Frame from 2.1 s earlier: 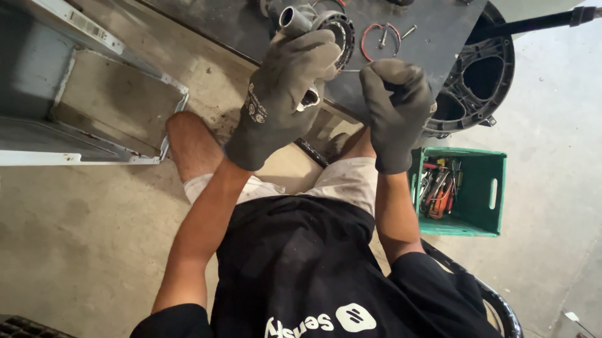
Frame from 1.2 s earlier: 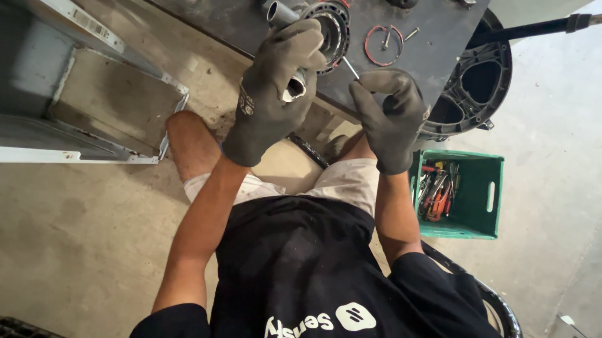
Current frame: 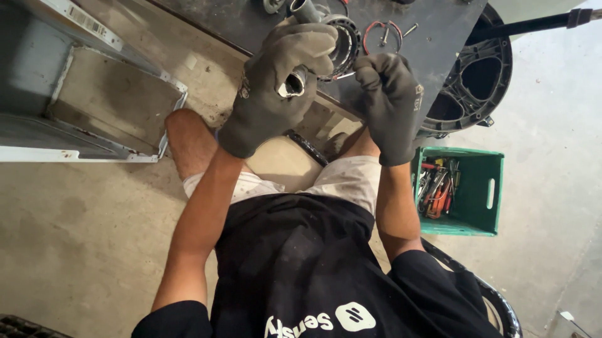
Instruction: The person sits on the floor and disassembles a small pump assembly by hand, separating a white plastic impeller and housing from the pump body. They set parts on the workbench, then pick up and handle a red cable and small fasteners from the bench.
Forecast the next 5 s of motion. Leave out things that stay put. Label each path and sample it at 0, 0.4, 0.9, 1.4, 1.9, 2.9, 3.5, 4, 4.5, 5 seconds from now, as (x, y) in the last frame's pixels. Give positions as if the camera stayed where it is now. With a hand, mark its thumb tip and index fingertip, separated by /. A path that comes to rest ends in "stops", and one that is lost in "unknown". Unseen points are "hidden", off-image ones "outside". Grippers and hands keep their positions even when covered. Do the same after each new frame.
black pump housing with pipe outlets: (322, 45) (329, 50) (330, 50) (335, 53) (331, 51) (332, 53) (337, 55) hidden hidden hidden
silver hex key: (348, 74) (346, 82) (343, 85) (379, 61) (373, 64) (352, 83) (374, 67) (392, 53) (412, 49) (411, 45)
left hand: (318, 73)/(329, 53) (322, 84)/(340, 55) (322, 79)/(342, 54) (328, 85)/(350, 58) (325, 83)/(342, 54) (326, 84)/(345, 57) (329, 86)/(351, 61) outside outside outside
right hand: (363, 73)/(358, 71) (354, 86)/(357, 74) (349, 88)/(352, 82) (387, 70)/(392, 69) (383, 72)/(389, 71) (361, 86)/(367, 80) (360, 95)/(363, 90) (401, 62)/(404, 56) (411, 62)/(413, 59) (415, 65)/(413, 65)

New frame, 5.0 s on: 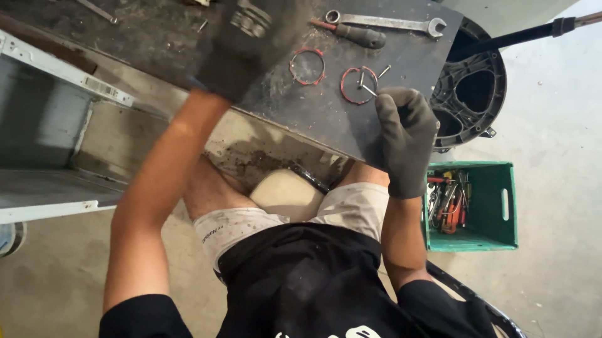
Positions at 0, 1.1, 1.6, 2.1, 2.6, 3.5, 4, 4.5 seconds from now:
silver hex key: (371, 91) (323, 123) stops
O-ring with red sealant: (307, 67) (352, 112) (356, 114) (355, 97) (351, 109) stops
left hand: (232, 7)/outside (319, 98)/(312, 93) (327, 106)/(318, 82) (335, 116)/(321, 116) (341, 109)/(339, 96) (319, 110)/(321, 103) (333, 116)/(325, 93) (317, 109)/(316, 106)
right hand: (383, 103)/(382, 102) (355, 113)/(349, 107) (364, 110)/(355, 106) (369, 109)/(366, 106) (362, 104)/(360, 114) (362, 105)/(361, 115) (365, 111)/(365, 114) (366, 111)/(364, 114)

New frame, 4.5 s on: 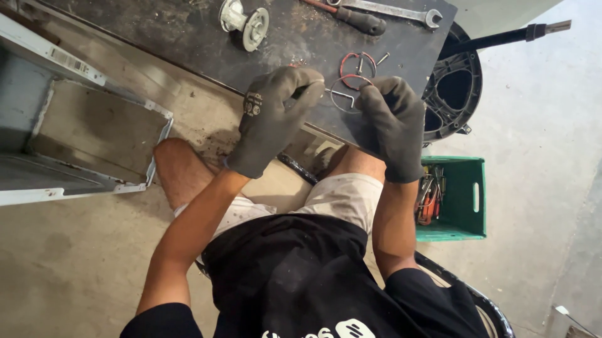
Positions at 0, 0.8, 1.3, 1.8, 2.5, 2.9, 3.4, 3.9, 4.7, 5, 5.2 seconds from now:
O-ring with red sealant: (351, 94) (355, 96) (352, 93) (338, 110) (331, 116) (331, 117) (332, 117) (337, 106) (346, 88) (329, 93) (329, 94)
left hand: (320, 88)/(319, 84) (312, 92)/(313, 74) (340, 99)/(336, 94) (353, 128)/(336, 104) (317, 106)/(321, 109) (334, 110)/(316, 122) (306, 114)/(326, 112) (335, 111)/(327, 104) (340, 101)/(339, 95) (338, 108)/(330, 103) (343, 112)/(331, 104)
right hand: (369, 93)/(366, 97) (369, 93)/(366, 95) (346, 99)/(350, 87) (332, 124)/(345, 106) (331, 118)/(337, 114) (329, 117)/(336, 114) (331, 124)/(337, 116) (330, 116)/(337, 101) (334, 111)/(337, 96) (339, 113)/(337, 104) (337, 113)/(338, 108)

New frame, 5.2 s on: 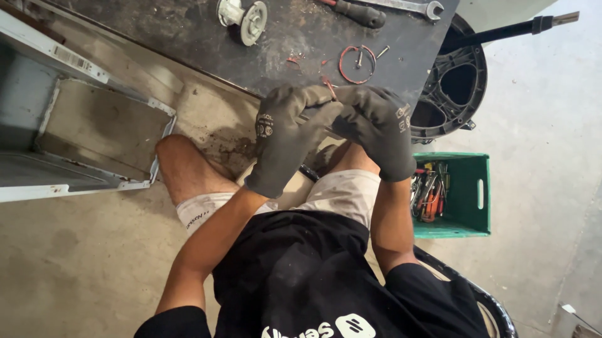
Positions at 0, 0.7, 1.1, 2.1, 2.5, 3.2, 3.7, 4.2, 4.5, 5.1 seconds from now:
O-ring with red sealant: (329, 90) (328, 93) (330, 96) (329, 107) (326, 106) (337, 98) (343, 89) (343, 92) (341, 89) (342, 87)
left hand: (344, 108)/(331, 100) (331, 108)/(324, 109) (318, 104)/(324, 100) (322, 109)/(318, 104) (310, 98)/(308, 100) (318, 110)/(321, 98) (278, 85)/(281, 90) (336, 110)/(324, 103) (309, 97)/(304, 101) (305, 96)/(272, 40)
right hand: (338, 110)/(338, 105) (335, 109)/(339, 111) (330, 114)/(340, 115) (338, 105)/(335, 107) (331, 112)/(332, 105) (347, 98)/(341, 89) (329, 118)/(332, 110) (323, 119)/(333, 112) (322, 118)/(332, 109) (329, 116)/(331, 107)

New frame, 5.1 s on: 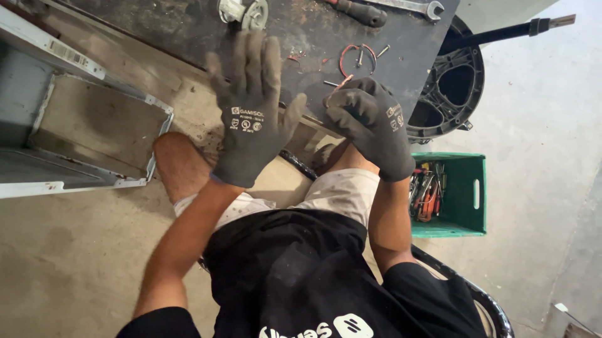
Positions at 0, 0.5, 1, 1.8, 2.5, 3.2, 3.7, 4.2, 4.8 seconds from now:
O-ring with red sealant: (342, 85) (344, 85) (331, 90) (319, 117) (323, 85) (322, 87) (325, 100) (315, 120) (323, 91)
left hand: (305, 95)/(273, 38) (291, 150)/(272, 112) (334, 127)/(315, 91) (316, 92)/(310, 101) (331, 96)/(324, 106) (329, 94)/(327, 111) (309, 91)/(310, 103) (313, 87)/(312, 92) (328, 107)/(321, 107)
right hand: (329, 115)/(332, 106) (331, 116)/(333, 108) (323, 117)/(326, 116) (326, 122)/(330, 122) (320, 125)/(336, 114) (324, 120)/(337, 111) (329, 121)/(334, 115) (319, 127)/(329, 122) (326, 120)/(335, 121)

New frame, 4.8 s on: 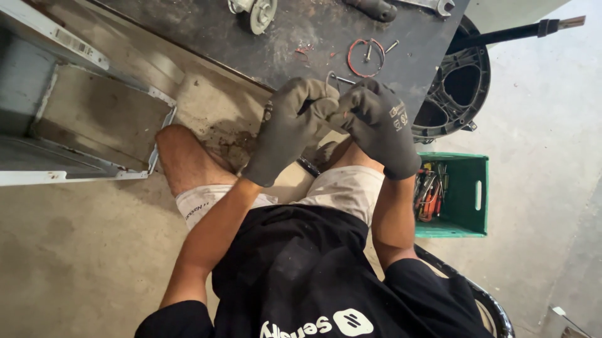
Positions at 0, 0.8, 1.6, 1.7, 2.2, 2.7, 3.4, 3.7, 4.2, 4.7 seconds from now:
O-ring with red sealant: (331, 84) (328, 100) (336, 81) (336, 82) (332, 83) (332, 85) (330, 94) (331, 105) (331, 102) (329, 108)
left hand: (335, 101)/(328, 101) (323, 76)/(318, 92) (338, 97)/(332, 103) (340, 97)/(333, 102) (335, 86)/(329, 99) (332, 96)/(329, 103) (299, 86)/(306, 79) (333, 113)/(331, 85) (315, 105)/(320, 97) (326, 103)/(327, 112)
right hand: (333, 114)/(342, 116) (327, 117)/(342, 117) (323, 129)/(337, 109) (332, 119)/(340, 114) (331, 119)/(337, 115) (325, 126)/(337, 112) (342, 121)/(338, 114) (349, 121)/(334, 106) (341, 106)/(337, 101) (330, 117)/(334, 103)

